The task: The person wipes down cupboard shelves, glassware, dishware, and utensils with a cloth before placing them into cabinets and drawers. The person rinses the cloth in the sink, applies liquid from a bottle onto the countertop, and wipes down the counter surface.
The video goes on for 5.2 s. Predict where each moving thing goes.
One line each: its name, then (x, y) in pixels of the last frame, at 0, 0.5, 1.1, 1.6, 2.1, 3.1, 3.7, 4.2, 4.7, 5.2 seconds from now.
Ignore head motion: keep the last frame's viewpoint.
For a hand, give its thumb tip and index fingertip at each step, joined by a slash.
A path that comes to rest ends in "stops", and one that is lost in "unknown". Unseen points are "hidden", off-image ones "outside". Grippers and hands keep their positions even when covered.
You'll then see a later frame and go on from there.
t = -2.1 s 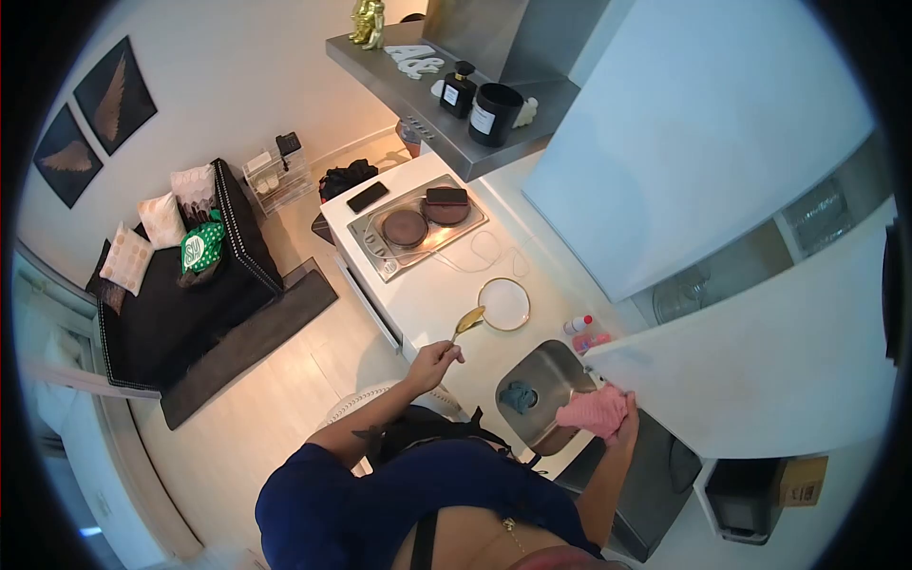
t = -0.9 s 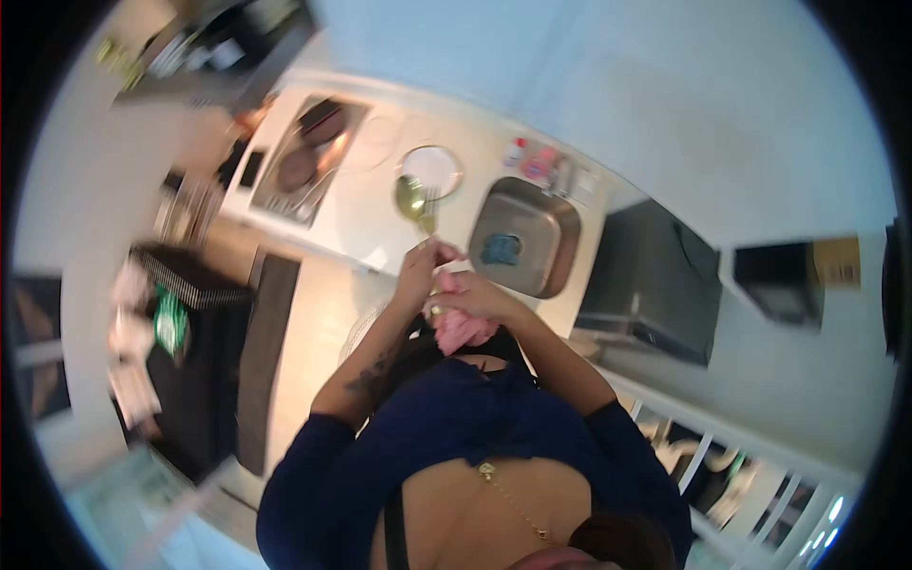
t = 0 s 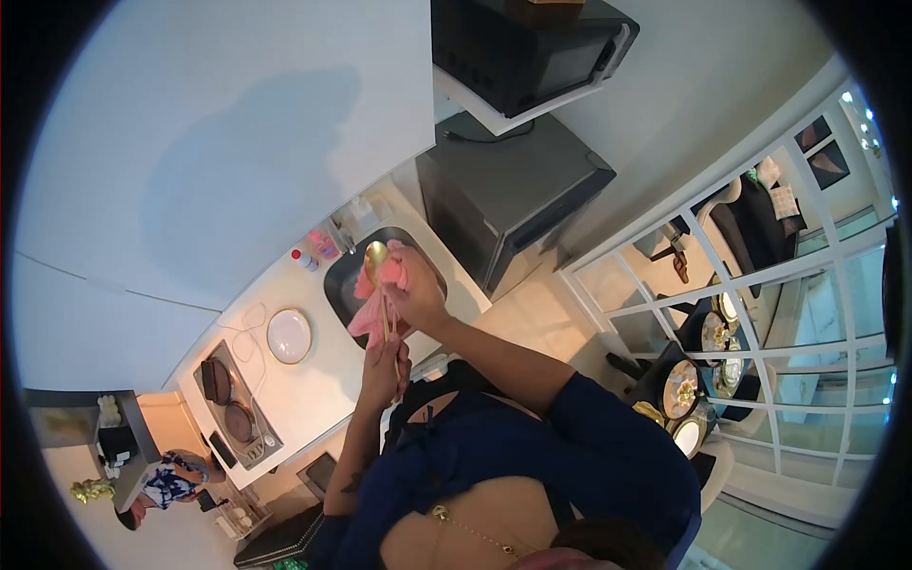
pink cloth: (379, 296) (429, 242) (368, 296) (408, 361) (401, 321) (479, 350) (485, 494) (467, 543) (361, 515) (326, 455)
gold spoon: (380, 285) (374, 290) (370, 358) (394, 395) (364, 462) (368, 500) (398, 527) (421, 546) (326, 543) (287, 470)
gold fork: (385, 295) (391, 299) (381, 369) (398, 396) (369, 461) (376, 497) (402, 524) (426, 543) (329, 539) (287, 471)
left hand: (391, 329)/(403, 355) (374, 326)/(400, 354) (377, 385)/(399, 406) (397, 404)/(414, 421) (381, 465)/(395, 465) (383, 500)/(394, 497) (411, 527)/(422, 524) (436, 546)/(446, 542) (335, 539)/(346, 536) (285, 479)/(283, 477)
right hand: (388, 280)/(391, 251) (441, 203)/(431, 196) (350, 282)/(348, 274) (398, 365)/(389, 372) (390, 321)/(383, 317) (488, 350)/(483, 338) (486, 488)/(484, 486) (455, 544)/(449, 543) (350, 512)/(346, 508) (319, 454)/(306, 442)

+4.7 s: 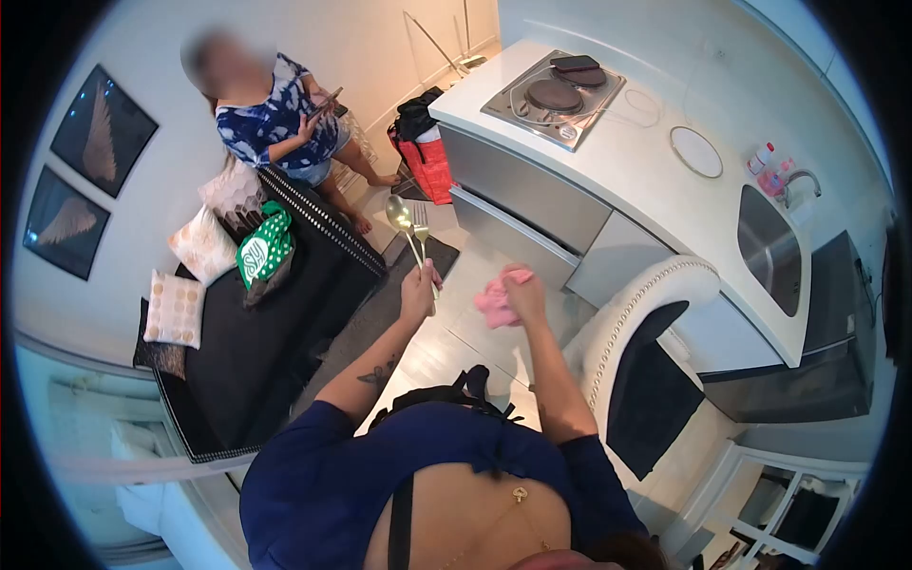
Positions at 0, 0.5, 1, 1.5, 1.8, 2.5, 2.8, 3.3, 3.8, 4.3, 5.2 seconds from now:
pink cloth: (500, 299) (567, 224) (574, 214) (533, 241) (523, 221) (522, 244) (529, 248) (502, 279) (463, 230) (491, 254) (550, 214)
gold spoon: (409, 237) (500, 157) (510, 138) (451, 115) (413, 97) (405, 104) (439, 134) (433, 157) (484, 157) (490, 162) (507, 160)
gold fork: (422, 242) (503, 176) (515, 175) (454, 165) (411, 143) (402, 149) (446, 178) (436, 200) (494, 207) (527, 227) (535, 195)
large grey-fronted drawer: (520, 188) (520, 188) (534, 183) (484, 183) (457, 182) (452, 184) (425, 219) stops
left hand: (427, 255)/(434, 277) (483, 168)/(483, 165) (494, 162)/(488, 160) (432, 152)/(433, 155) (407, 137)/(403, 148) (394, 146)/(388, 157) (427, 164)/(426, 169) (417, 188)/(412, 198) (481, 198)/(484, 216) (486, 202)/(489, 217) (489, 211)/(484, 217)
right hand: (506, 276)/(507, 267) (562, 213)/(576, 190) (571, 202)/(585, 185) (530, 234)/(549, 219) (542, 197)/(540, 200) (542, 228)/(535, 230) (539, 225)/(539, 229) (502, 255)/(517, 265) (463, 209)/(465, 213) (504, 235)/(505, 241) (564, 209)/(569, 208)

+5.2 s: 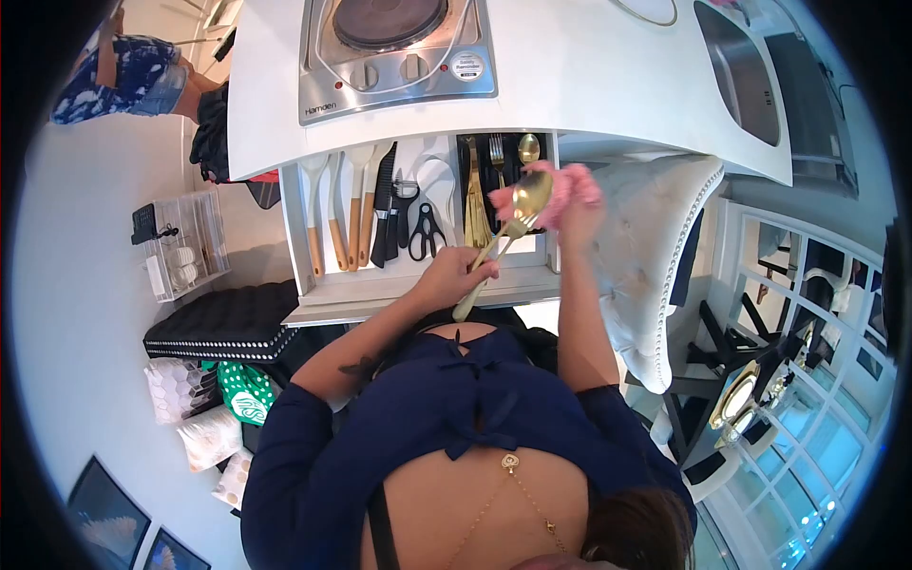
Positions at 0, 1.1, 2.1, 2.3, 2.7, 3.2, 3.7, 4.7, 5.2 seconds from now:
pink cloth: (549, 195) (510, 221) (544, 241) (557, 251) (586, 288) (582, 271) (615, 186) (672, 60) (814, 149)
gold spoon: (510, 228) (481, 183) (532, 167) (534, 165) (531, 164) (531, 164) hidden hidden hidden
white gold-rimmed plate: (646, 7) (646, 7) (646, 7) (646, 7) (646, 7) (646, 7) (646, 7) (682, 12) (799, 98)
left hand: (492, 265)/(487, 271) (472, 221)/(472, 242) (541, 192)/(529, 200) (540, 201)/(524, 207) (502, 203)/(497, 202) (257, 255)/(255, 260) (283, 232)/(256, 234) (281, 227)/(244, 215) (327, 150)/(314, 122)
right hand: (565, 180)/(568, 173) (515, 196)/(525, 189) (543, 214)/(549, 214) (560, 222)/(567, 221) (588, 262)/(594, 267) (591, 244)/(575, 243) (629, 148)/(622, 150) (702, 44)/(696, 40) (809, 106)/(810, 112)

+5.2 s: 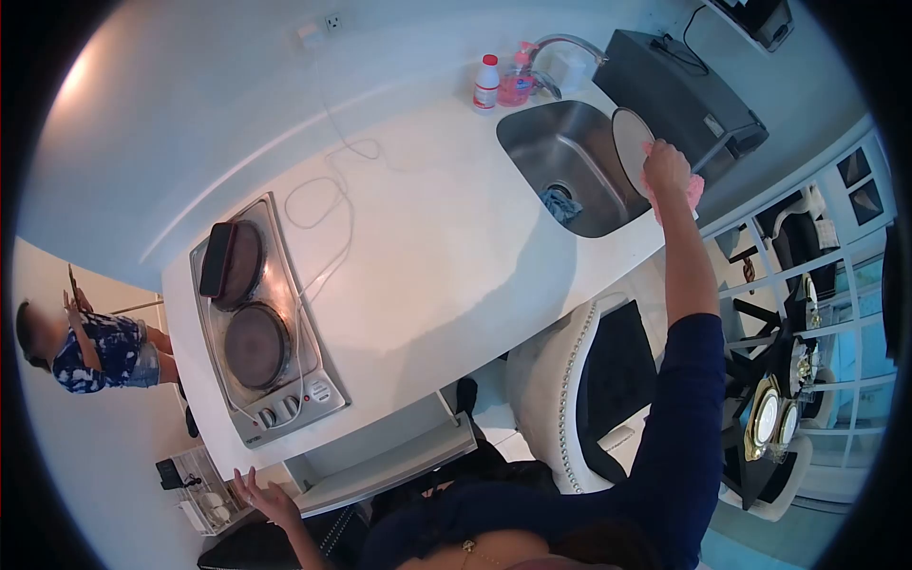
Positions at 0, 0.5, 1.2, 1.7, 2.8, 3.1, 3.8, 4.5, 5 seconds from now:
pink cloth: (684, 191) (638, 233) (411, 417) (315, 438) (265, 443) (301, 428) (366, 538) (484, 514) (480, 499)
white gold-rimmed plate: (636, 152) (634, 167) (341, 370) (285, 407) (232, 376) (245, 422) (334, 478) (424, 490) (420, 482)
large grey-fronted drawer: (382, 463) (382, 463) (382, 463) (382, 463) (382, 463) (382, 463) (382, 463) (354, 461) (365, 476)
left hand: (265, 482)/(249, 468) (381, 329)/(376, 297) (271, 377)/(291, 356) (219, 434)/(240, 406) (172, 421)/(194, 395) (200, 428)/(210, 403) (267, 443)/(281, 439) (341, 511)/(327, 495) (340, 524)/(339, 521)
right hand: (653, 147)/(658, 149) (672, 199)/(662, 196) (411, 384)/(420, 363) (306, 454)/(286, 423) (273, 468)/(250, 455) (288, 412)/(270, 384) (357, 492)/(329, 480) (468, 489)/(471, 456) (457, 476)/(453, 448)

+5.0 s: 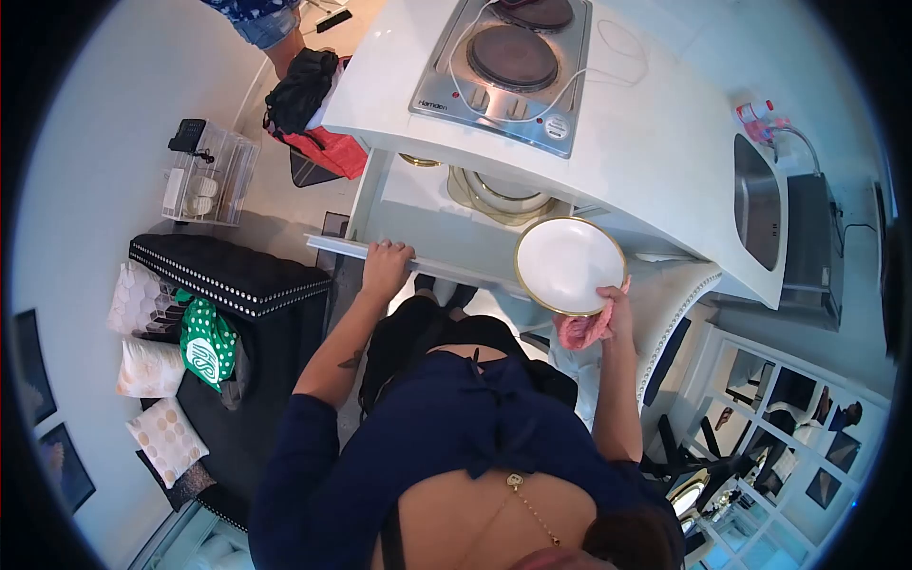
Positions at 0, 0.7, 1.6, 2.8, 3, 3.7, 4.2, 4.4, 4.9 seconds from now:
pink cloth: (586, 326) (485, 258) (442, 198) (614, 315) (610, 344) (597, 472) (604, 466) (607, 464) (654, 460)
white gold-rimmed plate: (571, 265) (455, 221) (413, 180) hidden hidden hidden hidden hidden hidden
white studded chair with black seat: (663, 321) (663, 321) (663, 321) (663, 321) (663, 321) (663, 321) (642, 360) (645, 361) (692, 377)
large grey-fronted drawer: (449, 242) (432, 287) (432, 287) (465, 203) (476, 196) (481, 203) (482, 186) stops
left hand: (406, 259)/(410, 254) (405, 258)/(399, 248) (394, 185)/(386, 185) (356, 168)/(389, 179) (350, 148)/(392, 159) (380, 167)/(410, 169) (680, 307)/(658, 294) (688, 317)/(667, 309) (724, 348)/(712, 336)
right hand: (600, 286)/(600, 267) (482, 219)/(487, 216) (433, 183)/(437, 179) (648, 314)/(642, 297) (648, 348)/(642, 329) (631, 477)/(627, 468) (638, 462)/(627, 451) (638, 458)/(627, 447) (676, 459)/(669, 451)

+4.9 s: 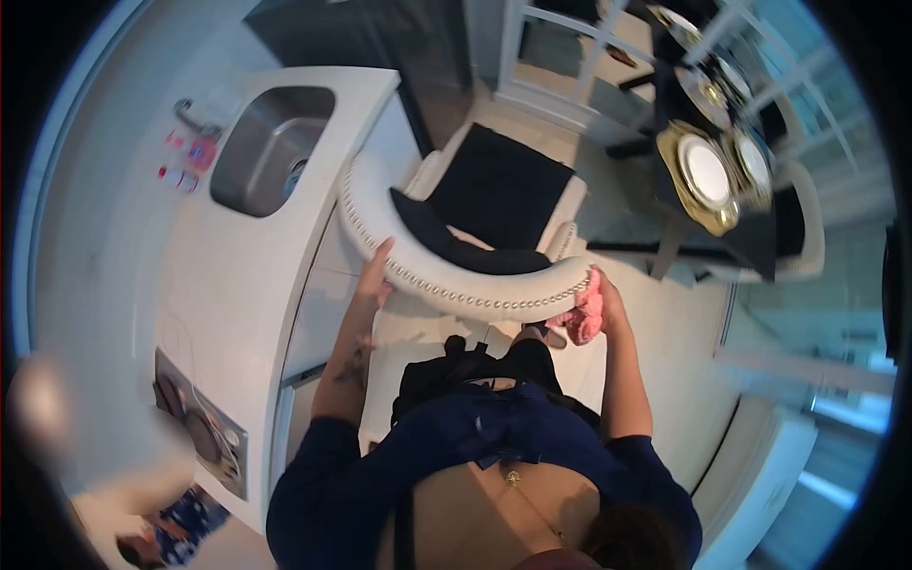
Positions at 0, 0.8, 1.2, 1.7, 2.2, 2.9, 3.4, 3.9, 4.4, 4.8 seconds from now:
pink cloth: (581, 309) (620, 209) (711, 198) (509, 138) (511, 158) (669, 303) (272, 187) (220, 271) stops
blue cloth: hidden hidden hidden (300, 147) (294, 177) (291, 181) (291, 181) (290, 181) (251, 152) (235, 148)
white studded chair with black seat: (470, 235) (512, 139) (514, 130) (479, 109) (423, 138) (529, 231) (327, 172) hidden hidden hidden
left hand: (390, 238)/(393, 238) (406, 135)/(387, 138) (390, 156)/(392, 150) (298, 195)/(295, 199) (275, 177)/(270, 178) (311, 191)/(308, 176) (255, 187)/(251, 170) (225, 268)/(203, 261) (249, 155)/(238, 160) (223, 150)/(227, 159)
right hand: (595, 264)/(580, 272) (604, 176)/(606, 195) (709, 165)/(697, 169) (502, 138)/(495, 120) (478, 192)/(456, 154) (645, 271)/(640, 260) (273, 155)/(273, 155) (288, 164)/(290, 160) (247, 145)/(249, 150) (216, 126)/(219, 131)

